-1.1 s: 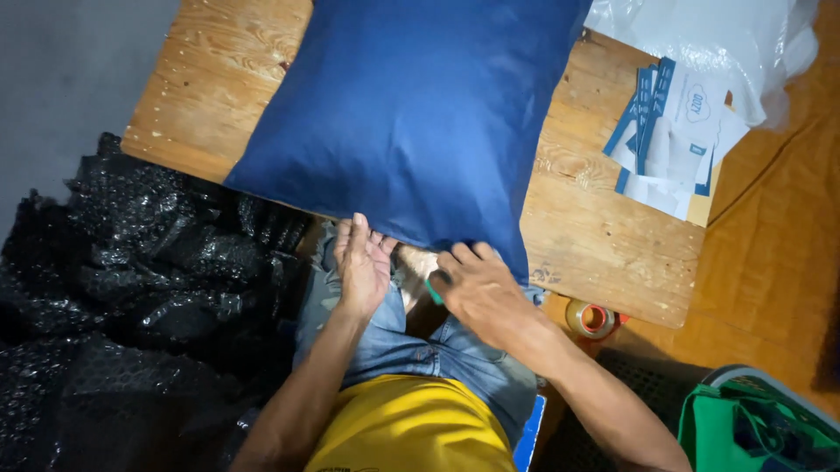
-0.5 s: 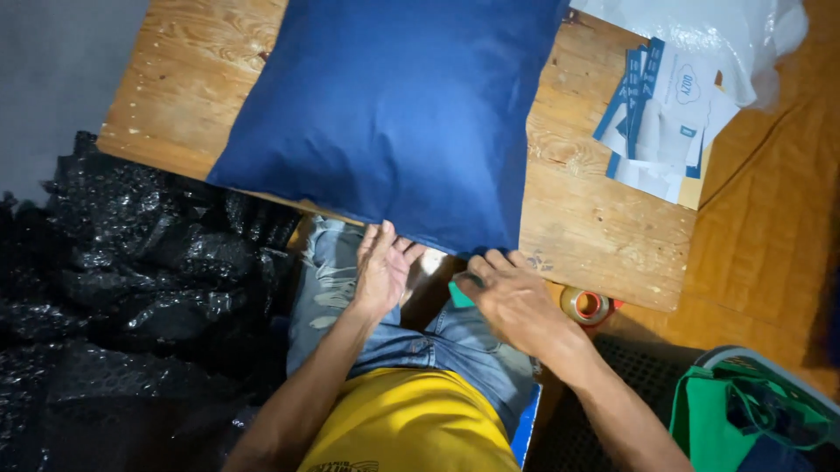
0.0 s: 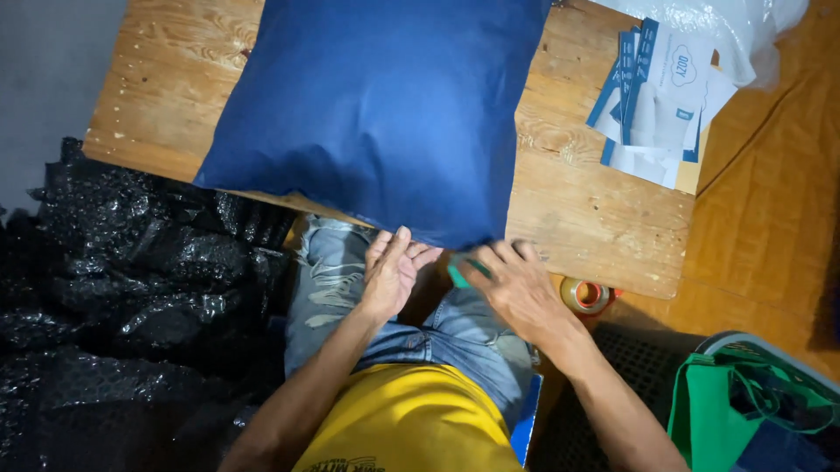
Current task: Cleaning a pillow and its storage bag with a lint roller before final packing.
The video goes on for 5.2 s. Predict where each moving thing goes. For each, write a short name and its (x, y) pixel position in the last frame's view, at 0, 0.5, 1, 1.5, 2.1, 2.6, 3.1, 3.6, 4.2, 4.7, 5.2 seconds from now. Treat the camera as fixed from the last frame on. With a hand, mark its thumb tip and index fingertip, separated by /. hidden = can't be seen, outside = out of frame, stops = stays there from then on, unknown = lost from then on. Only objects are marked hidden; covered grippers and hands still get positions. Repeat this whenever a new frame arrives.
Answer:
pillow in navy blue storage bag: (378, 108) (382, 106) (376, 101) (374, 84) (371, 78) (404, 94) (410, 123) (411, 123) (429, 140) (430, 95) (435, 97)
teal lint brush: (461, 273) (480, 262) (507, 265) (519, 227) (667, 36) (599, 207) (707, 203) (707, 126) (692, 129) stops
left hand: (405, 233)/(408, 229) (456, 251)/(456, 252) (471, 251)/(469, 237) (321, 272)/(316, 250) (167, 173)/(141, 152) (240, 113)/(230, 77) (244, 129)/(225, 96) (246, 129)/(228, 96) (139, 80)/(170, 101) (235, 21)/(226, 7) (280, 48)/(232, 9)
right hand: (480, 281)/(461, 268) (493, 278)/(477, 257) (500, 283)/(501, 253) (497, 249)/(519, 215) (649, 44)/(665, 22) (596, 204)/(597, 190) (717, 201)/(708, 192) (682, 133)/(708, 127) (661, 128)/(690, 105) (686, 78)/(690, 122) (634, 128)/(656, 109)

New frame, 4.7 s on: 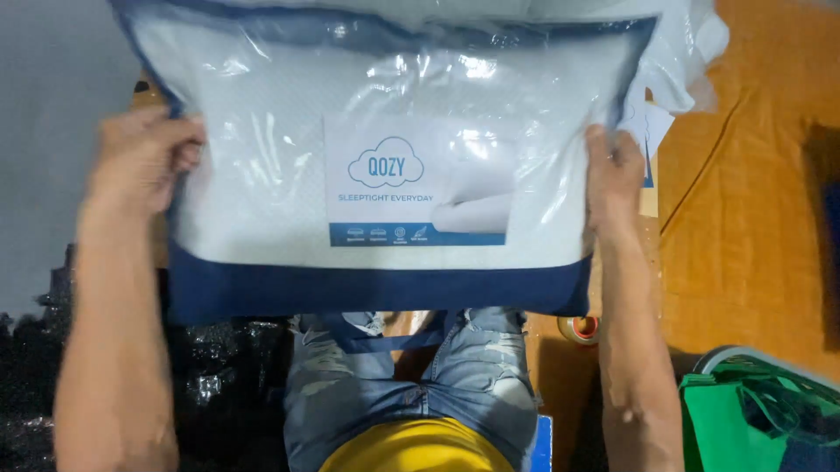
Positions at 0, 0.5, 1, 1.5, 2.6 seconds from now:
pillow in navy blue storage bag: (387, 164) (391, 165) (406, 151) stops
left hand: (209, 129)/(201, 120) (246, 148)/(206, 120) (286, 118)/(253, 103) (304, 120)/(269, 68) (405, 113)/(355, 52)
right hand: (601, 125)/(614, 160) (563, 173)/(586, 152) (551, 166)/(579, 155) (525, 157)/(570, 111) (470, 145)/(523, 97)

